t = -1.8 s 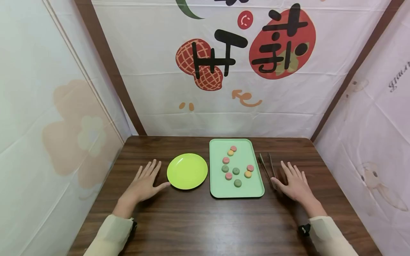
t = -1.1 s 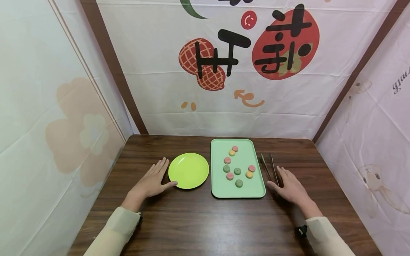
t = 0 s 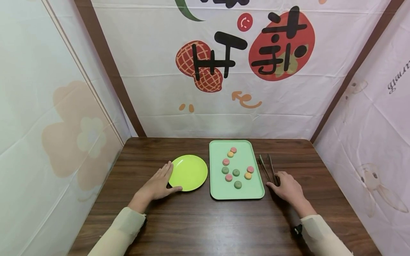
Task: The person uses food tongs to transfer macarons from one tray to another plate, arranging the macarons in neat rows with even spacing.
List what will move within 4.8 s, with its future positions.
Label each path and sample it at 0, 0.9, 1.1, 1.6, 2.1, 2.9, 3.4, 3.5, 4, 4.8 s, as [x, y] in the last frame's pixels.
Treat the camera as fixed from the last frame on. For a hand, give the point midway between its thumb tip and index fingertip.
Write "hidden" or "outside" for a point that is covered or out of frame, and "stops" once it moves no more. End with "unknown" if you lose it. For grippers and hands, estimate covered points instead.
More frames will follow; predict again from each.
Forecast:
metal food tongs: [269, 171] [271, 169] [272, 168] [273, 166] [272, 164] [256, 156] [251, 153] [250, 153] stops
right hand: [263, 179] [268, 178] [269, 176] [270, 172] [270, 168] [255, 161] [249, 158] [248, 158] [246, 158] [244, 157]

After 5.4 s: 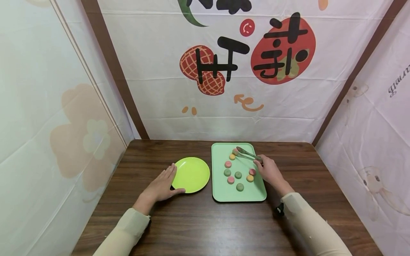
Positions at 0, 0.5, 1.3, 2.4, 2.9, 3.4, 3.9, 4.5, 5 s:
metal food tongs: [249, 155] [246, 155] [237, 157] [222, 161] [216, 161] [209, 163] [202, 164] [200, 166] [199, 166]
pink macaron: [236, 151] [232, 150] [223, 152] [207, 157] [202, 158] [194, 160] [188, 162] [185, 165] [183, 166]
right hand: [246, 159] [244, 159] [235, 161] [221, 164] [216, 165] [209, 166] [202, 167] [198, 167] [197, 167]

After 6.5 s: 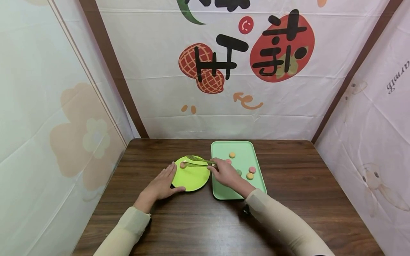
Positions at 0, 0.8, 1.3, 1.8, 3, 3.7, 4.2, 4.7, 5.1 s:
metal food tongs: [202, 163] [217, 159] [226, 156] [236, 156] [245, 157] stops
right hand: [200, 165] [215, 163] [225, 160] [233, 159] [243, 160] stops

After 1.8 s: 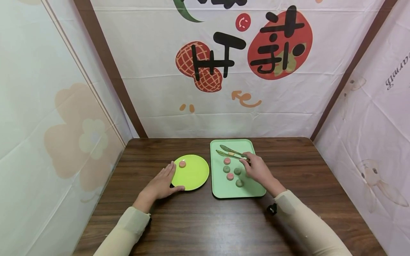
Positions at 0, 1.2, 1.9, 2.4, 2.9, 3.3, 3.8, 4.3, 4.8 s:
metal food tongs: [234, 154] [244, 156] [245, 156] [245, 156] [245, 156] [245, 156] [244, 156] [243, 156] [240, 155]
right hand: [232, 157] [242, 159] [243, 160] [243, 161] [243, 160] [243, 160] [242, 160] [241, 160] [238, 159]

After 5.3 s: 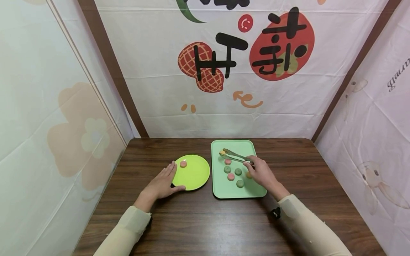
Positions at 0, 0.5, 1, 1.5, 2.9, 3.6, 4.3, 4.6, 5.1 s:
metal food tongs: [237, 156] [232, 157] [227, 158] [221, 160] [210, 162] [207, 164] stops
yellow macaron: [222, 152] [217, 153] [212, 155] [206, 157] [196, 161] [193, 163] stops
right hand: [236, 161] [230, 162] [226, 162] [221, 163] [210, 166] [207, 166] stops

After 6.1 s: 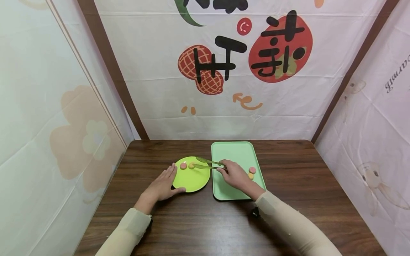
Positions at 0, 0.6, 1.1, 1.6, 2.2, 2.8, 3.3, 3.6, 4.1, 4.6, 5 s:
metal food tongs: [210, 164] [220, 162] [228, 160] [233, 161] [239, 162] [241, 164] [241, 164] [241, 164] [241, 164] [239, 162] [237, 161]
right hand: [209, 167] [218, 165] [227, 164] [232, 164] [238, 165] [240, 167] [240, 168] [240, 168] [240, 167] [239, 166] [236, 166]

